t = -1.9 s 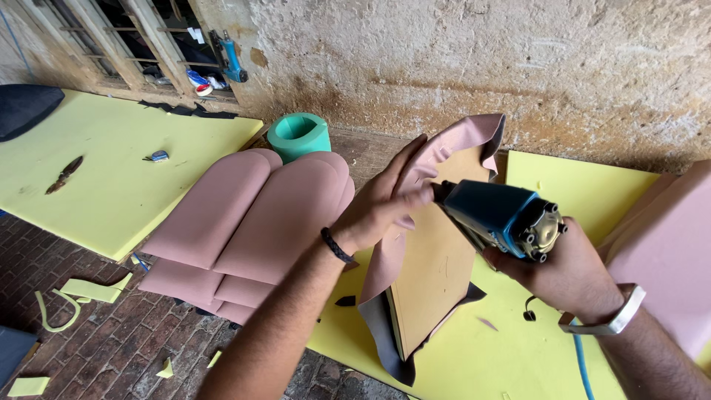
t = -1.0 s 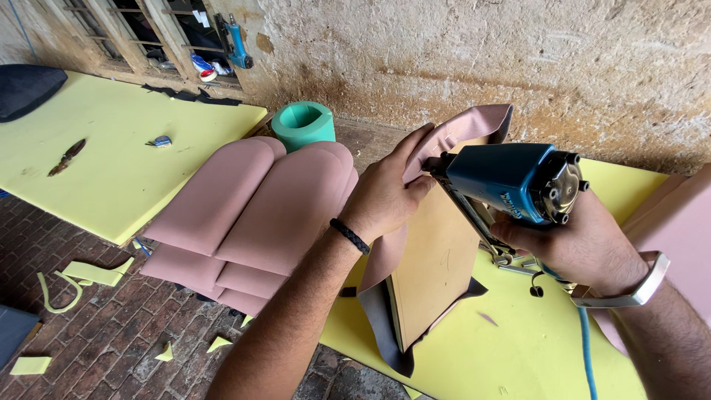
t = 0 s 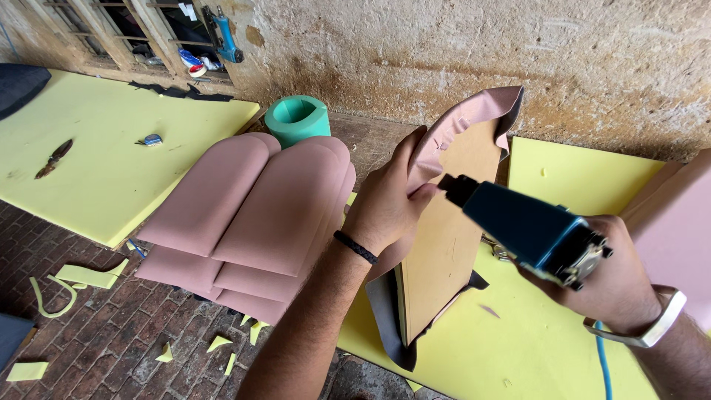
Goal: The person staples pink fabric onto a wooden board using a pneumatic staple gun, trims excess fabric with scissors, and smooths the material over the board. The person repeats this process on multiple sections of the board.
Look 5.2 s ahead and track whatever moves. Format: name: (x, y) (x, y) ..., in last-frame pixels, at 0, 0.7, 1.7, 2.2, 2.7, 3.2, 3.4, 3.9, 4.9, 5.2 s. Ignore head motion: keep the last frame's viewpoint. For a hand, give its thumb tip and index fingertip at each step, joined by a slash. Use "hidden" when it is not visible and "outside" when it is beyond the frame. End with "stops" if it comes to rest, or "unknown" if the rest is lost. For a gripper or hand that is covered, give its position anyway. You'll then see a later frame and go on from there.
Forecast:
blue pneumatic staple gun: (522, 230) (515, 220) (521, 225) (482, 228) (493, 220) (485, 244) (481, 254) (462, 265) (512, 227) (498, 251)
left hand: (433, 187)/(418, 128) (421, 168)/(423, 132) (429, 194)/(406, 143) (431, 208)/(399, 140) (424, 215)/(395, 148) (401, 183)/(400, 124) (409, 186)/(405, 118) (412, 156)/(380, 149) (424, 180)/(418, 178) (400, 174)/(397, 167)
right hand: (510, 271)/(524, 253) (504, 260)/(508, 228) (505, 266)/(504, 232) (483, 263)/(492, 245) (481, 260)/(486, 237) (475, 279)/(480, 261) (470, 287)/(478, 279) (453, 295)/(462, 283) (495, 263)/(495, 229) (491, 280)/(498, 268)

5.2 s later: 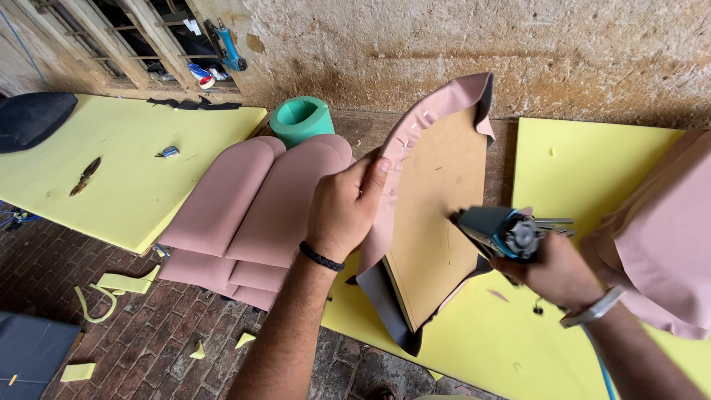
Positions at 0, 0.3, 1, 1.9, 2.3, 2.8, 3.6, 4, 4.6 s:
blue pneumatic staple gun: (498, 233) (500, 294) (490, 310) stops
wooden board with pink fabric: (431, 211) (429, 210) (427, 227) (419, 216) (408, 204) (397, 281) (364, 285) (376, 287) (384, 291)
left hand: (385, 164)/(385, 157) (380, 143)/(386, 121) (400, 157)/(406, 133) (384, 174)/(378, 137) (343, 257)/(330, 195) (302, 293)/(349, 268) (280, 327)/(320, 309) (306, 336)/(316, 308) (310, 354)/(311, 340)
right hand: (494, 263)/(501, 251) (489, 311)/(494, 283) (413, 175)/(421, 169) (480, 170)/(490, 169) (428, 179)/(450, 133) (346, 329)/(332, 277) (313, 339)/(328, 353) (318, 345)/(327, 337) (418, 305)/(414, 299)

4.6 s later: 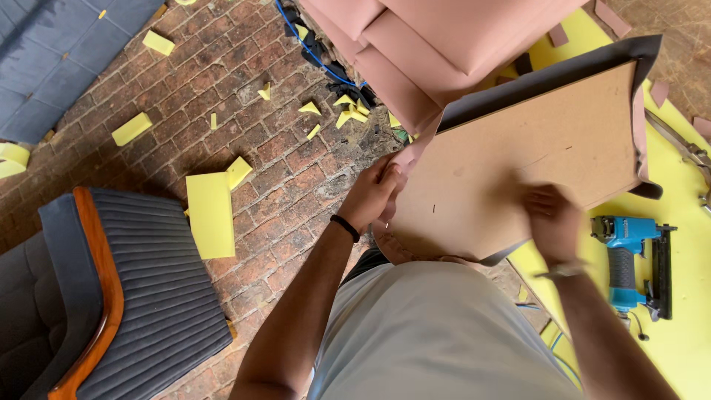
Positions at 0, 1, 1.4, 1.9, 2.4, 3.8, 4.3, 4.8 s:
blue pneumatic staple gun: (633, 264) (461, 202) (521, 200) (570, 217) (576, 233) (498, 209) (506, 210) (493, 219)
wooden board with pink fabric: (517, 161) (528, 161) (535, 173) (546, 246) (554, 244) (567, 240) (569, 238) (577, 233)
left hand: (398, 169)/(401, 155) (418, 199)/(410, 172) (424, 190)/(417, 175) (413, 167)/(448, 183) (427, 177)/(451, 189) (453, 185)/(459, 186) (434, 179)/(455, 193) (453, 208)/(455, 193)
right hand: (528, 196)/(527, 188) (470, 236)/(484, 238) (502, 237)/(514, 231) (551, 247)/(577, 213) (439, 192)/(442, 206) (503, 248)/(519, 254) (503, 243)/(519, 252) (495, 255)/(510, 259)

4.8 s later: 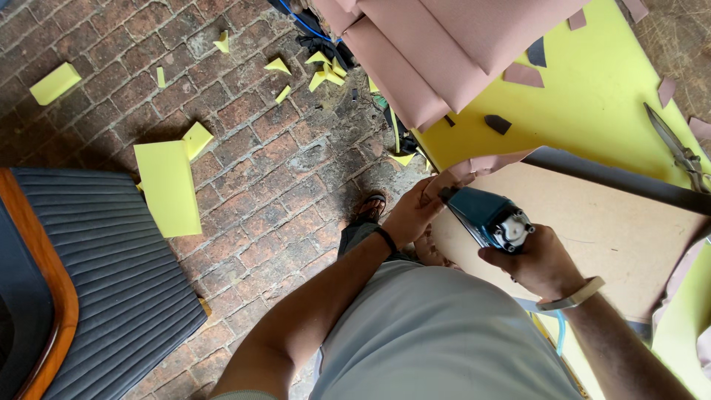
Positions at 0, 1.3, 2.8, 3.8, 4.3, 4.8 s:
blue pneumatic staple gun: (487, 219) (532, 221) (487, 195) (523, 218) (625, 330) (643, 360)
wooden board with pink fabric: (567, 233) (552, 241) (559, 227) (551, 226) (538, 226) (496, 216)
left hand: (444, 202)/(445, 182) (422, 196)/(434, 188) (443, 178)/(449, 175) (436, 160)/(439, 159) (493, 192)/(511, 167) (577, 186)/(562, 173)
right hand: (487, 255)/(500, 258) (426, 197)/(441, 193) (490, 225)/(507, 233) (504, 244)/(522, 250) (592, 335)/(609, 329) (603, 357)/(627, 351)

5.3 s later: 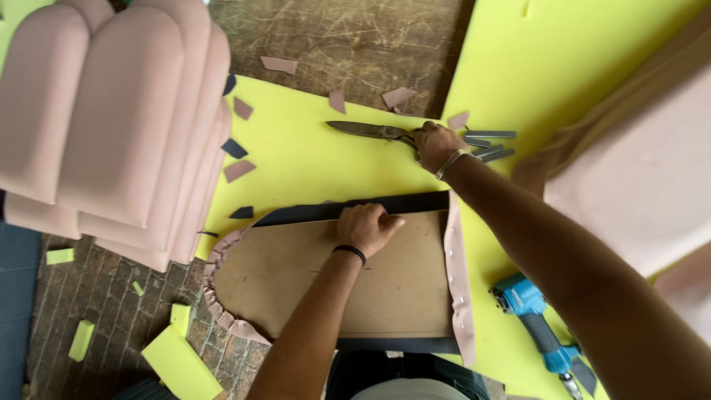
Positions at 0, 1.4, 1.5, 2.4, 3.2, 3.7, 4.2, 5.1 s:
wooden board with pink fabric: (339, 278) (362, 267) (362, 268) (346, 284) (355, 265) (353, 261) (349, 256) (345, 267)
large metal scissors: (389, 133) (423, 270) (425, 271) (464, 291) (466, 393) outside outside outside
left hand: (403, 220)/(382, 222) (463, 216)/(450, 216) (460, 212)/(448, 215) (441, 240)/(429, 242) (393, 292)/(401, 290) (447, 358)/(431, 355) (433, 343)/(432, 348) (423, 353)/(424, 360)
right hand: (420, 144)/(413, 136) (403, 285)/(387, 301) (403, 287)/(389, 305) (455, 323)/(459, 349) outside outside outside outside

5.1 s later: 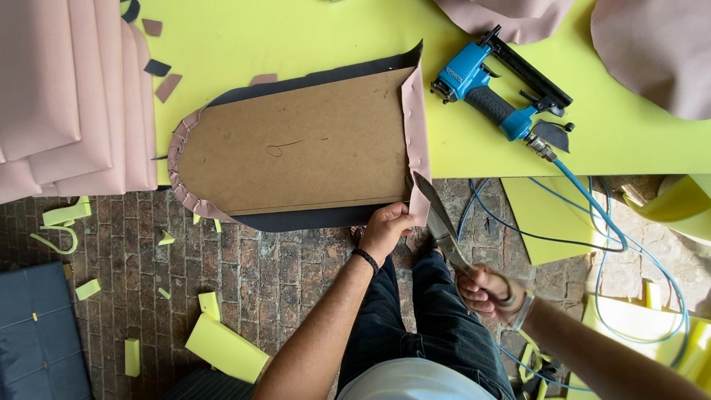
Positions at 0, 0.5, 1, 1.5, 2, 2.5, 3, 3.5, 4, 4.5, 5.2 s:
wooden board with pink fabric: (300, 144) (299, 143) (301, 143) (299, 146) (300, 154) (300, 154) (305, 146) (256, 63) (276, 63) (299, 97) (302, 104)
large metal scissors: (447, 239) (422, 240) (424, 221) (426, 204) (379, 171) (245, 26) stops
pink fabric scrap: hidden hidden hidden (392, 212) (245, 181) (162, 56) (174, 27) stops
left hand: (412, 217)/(416, 223) (403, 218)/(396, 229) (404, 218)/(400, 230) (383, 215)/(376, 228) (250, 188)/(248, 201) (184, 72)/(177, 76) (271, 132)/(263, 128) (215, 129)/(227, 104) (363, 57)/(366, 38) (415, 91)/(420, 93) (419, 86)/(431, 75)
right hand: (480, 270)/(478, 289) (455, 279)/(432, 296) (457, 251)/(435, 269) (447, 237)/(448, 256) (394, 211)/(413, 222) (290, 73)/(314, 62) (437, 134)/(482, 136) (438, 41)/(461, 41) (427, 59)/(434, 55) (437, 91)/(442, 71) (455, 91)/(462, 76)

